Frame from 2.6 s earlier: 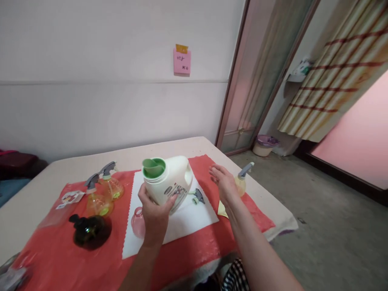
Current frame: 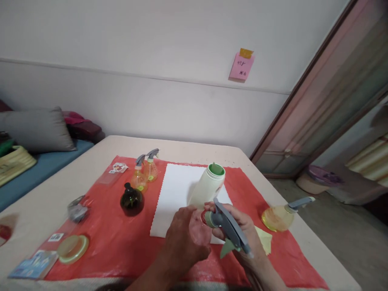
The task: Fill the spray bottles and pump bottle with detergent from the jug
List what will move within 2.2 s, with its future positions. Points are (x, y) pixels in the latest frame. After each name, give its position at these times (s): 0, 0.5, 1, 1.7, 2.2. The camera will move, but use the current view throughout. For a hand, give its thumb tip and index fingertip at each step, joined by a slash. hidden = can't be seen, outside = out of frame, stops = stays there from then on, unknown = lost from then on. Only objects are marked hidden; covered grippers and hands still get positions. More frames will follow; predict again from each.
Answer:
pink spray bottle: (200, 228) (207, 229) (208, 226) (210, 230) (210, 232)
grey and green trigger spray head: (228, 226) (231, 222) (228, 218) (224, 214) (219, 202)
left hand: (199, 239)/(198, 209) (202, 237)/(205, 210) (209, 224)/(209, 211) (214, 250)/(207, 209) (214, 248)/(209, 210)
right hand: (212, 230)/(211, 207) (217, 233)/(216, 209) (214, 221)/(219, 211) (225, 218)/(213, 201) (217, 216)/(213, 200)

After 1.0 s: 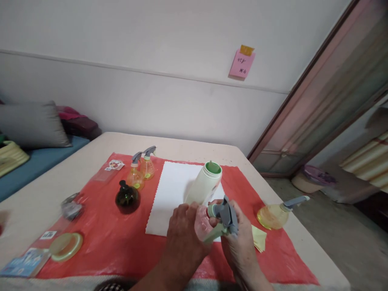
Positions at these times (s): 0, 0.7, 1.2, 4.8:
pink spray bottle: (204, 224) (205, 228) (206, 229) (222, 257)
grey and green trigger spray head: (224, 216) (220, 212) (215, 200) (234, 222)
left hand: (204, 223)/(205, 210) (210, 248)/(203, 207) (209, 246)/(206, 208) (251, 279)/(244, 230)
right hand: (209, 219)/(215, 209) (220, 217)/(209, 200) (213, 215)/(209, 199) (244, 240)/(222, 190)

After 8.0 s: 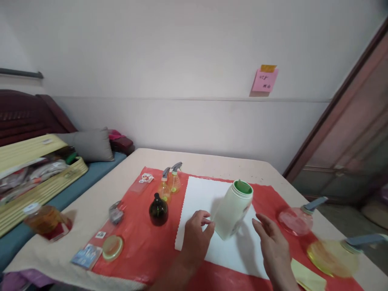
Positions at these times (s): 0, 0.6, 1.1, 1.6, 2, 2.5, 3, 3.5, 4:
pale green detergent jug: (233, 210) (233, 210) (233, 210) (233, 210) (233, 210) (233, 210) (233, 210) (235, 202) (250, 211)
dark green round pump bottle: (159, 213) (159, 213) (162, 212) (184, 211) (220, 251) (203, 222) stops
black pump head: (157, 197) (157, 197) (156, 197) (173, 199) (232, 235) (284, 217) (258, 214) (256, 216) hidden
left hand: (210, 222)/(212, 218) (160, 201)/(148, 192) (166, 208)/(158, 199) (187, 215)/(175, 199) (226, 257)/(225, 231) (209, 232)/(199, 207) (207, 224)/(193, 199) (239, 217)/(222, 200) (255, 221)/(230, 201)

